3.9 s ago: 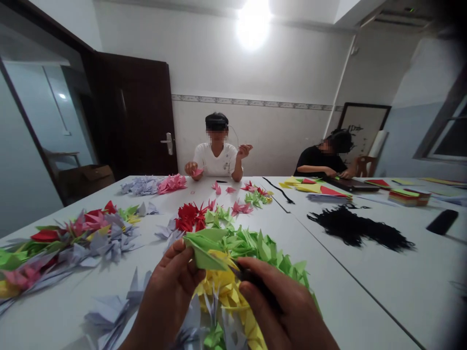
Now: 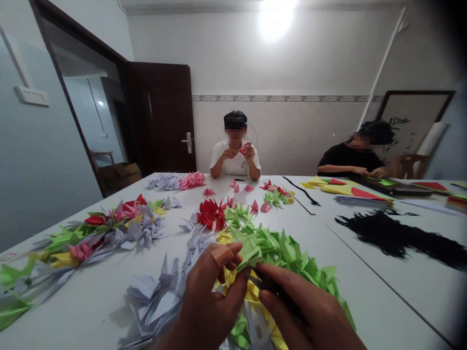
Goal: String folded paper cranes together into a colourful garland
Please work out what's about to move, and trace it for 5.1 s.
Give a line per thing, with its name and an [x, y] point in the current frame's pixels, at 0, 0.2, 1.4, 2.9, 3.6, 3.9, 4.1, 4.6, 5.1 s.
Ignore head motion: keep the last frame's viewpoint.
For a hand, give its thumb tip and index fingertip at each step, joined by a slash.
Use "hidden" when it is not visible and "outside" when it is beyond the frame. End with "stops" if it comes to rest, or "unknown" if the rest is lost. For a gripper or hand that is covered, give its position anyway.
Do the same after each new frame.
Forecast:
green paper crane: [249, 253] [250, 254] [253, 255] [257, 263] [260, 263] [259, 263] [256, 263] [284, 266] hidden
black thread snips: [276, 291] [278, 293] [281, 290] [267, 291] [264, 292] [264, 291] [281, 293] [333, 286] [347, 236]
left hand: [240, 266]/[242, 248] [239, 266]/[244, 252] [241, 269]/[249, 258] [242, 273]/[252, 260] [242, 276]/[255, 264] [243, 275]/[255, 266] [245, 274]/[251, 255] [244, 275]/[252, 261] [242, 274]/[254, 268]
right hand: [267, 293]/[255, 271] [268, 294]/[256, 269] [272, 291]/[257, 270] [268, 295]/[253, 279] [266, 299]/[250, 276] [266, 301]/[252, 277] [270, 298]/[264, 261] [303, 275]/[299, 271] [325, 229]/[328, 221]

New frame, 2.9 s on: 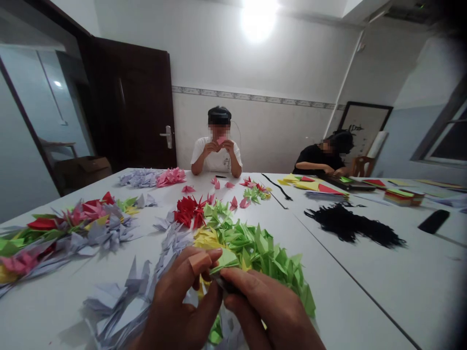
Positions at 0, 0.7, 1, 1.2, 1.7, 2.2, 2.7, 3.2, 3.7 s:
green paper crane: [225, 261] [228, 261] [228, 261] [224, 261] [251, 261] hidden hidden hidden hidden
black thread snips: [232, 289] [230, 290] [230, 289] [247, 289] [293, 276] [309, 228] [317, 236] [336, 243] [389, 339]
left hand: [210, 272]/[220, 258] [211, 275]/[223, 262] [212, 275]/[223, 264] [213, 274]/[220, 254] [213, 274]/[220, 259] [211, 273]/[221, 267] [212, 275]/[224, 270] [218, 277]/[229, 271] [252, 348]/outside
right hand: [232, 293]/[219, 278] [231, 298]/[218, 275] [231, 300]/[219, 276] [236, 295]/[232, 258] [268, 268]/[265, 265] [291, 222]/[294, 215] [293, 230]/[294, 227] [309, 236]/[310, 229] [334, 310]/[328, 292]

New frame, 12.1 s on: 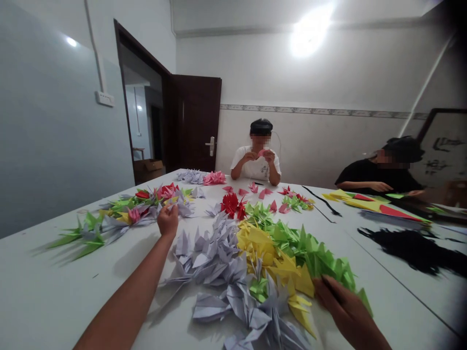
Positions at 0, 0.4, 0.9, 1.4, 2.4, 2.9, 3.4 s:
black thread snips: [332, 291] [258, 267] [287, 252] [289, 252] [286, 254] [316, 243] [301, 253]
lavender paper crane: [171, 202] [241, 213] [258, 227] [264, 233] [262, 235] [253, 230] [270, 237]
left hand: [178, 201]/[175, 201] [243, 209]/[238, 205] [248, 224]/[251, 216] [256, 232]/[261, 225] [256, 234]/[264, 226] [255, 228]/[250, 223] [265, 235]/[262, 223]
right hand: [311, 277]/[318, 299] [245, 269]/[234, 248] [269, 247]/[260, 255] [274, 245]/[268, 256] [273, 245]/[268, 258] [291, 241]/[288, 233] [281, 246]/[278, 247]

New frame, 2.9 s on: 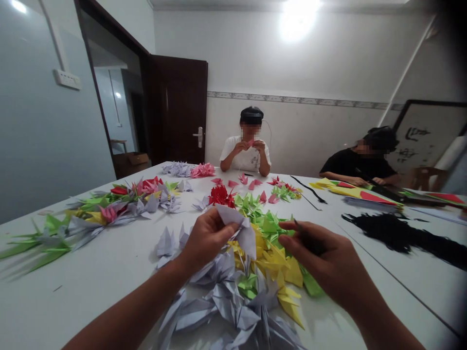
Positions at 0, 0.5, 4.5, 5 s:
black thread snips: [308, 238] [292, 250] hidden hidden
lavender paper crane: [239, 227] [258, 234] hidden hidden
left hand: [241, 225]/[237, 219] [252, 233]/[250, 218] [155, 220]/[151, 216] [156, 213]/[152, 208]
right hand: [281, 238]/[277, 228] [270, 243]/[267, 244] unknown

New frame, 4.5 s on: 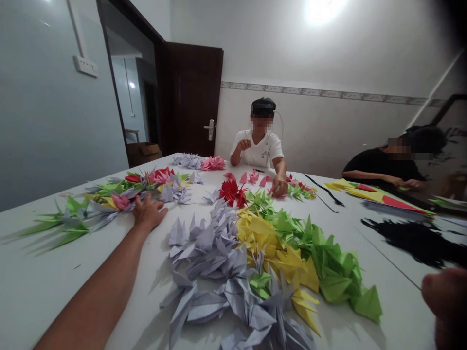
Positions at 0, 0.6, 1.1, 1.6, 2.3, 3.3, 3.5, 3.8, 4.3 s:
black thread snips: hidden hidden hidden hidden [332, 270] [323, 265] [315, 264] [314, 264] [328, 264]
lavender paper crane: hidden [158, 205] [158, 204] [159, 204] [284, 214] [271, 227] [268, 219] [271, 223] [259, 224]
left hand: [167, 211]/[162, 207] [168, 204]/[164, 199] [167, 204]/[163, 202] [168, 199]/[166, 199] [281, 236]/[279, 224] [280, 232]/[266, 204] [272, 218]/[268, 214] [275, 224]/[273, 218] [267, 226]/[258, 210]

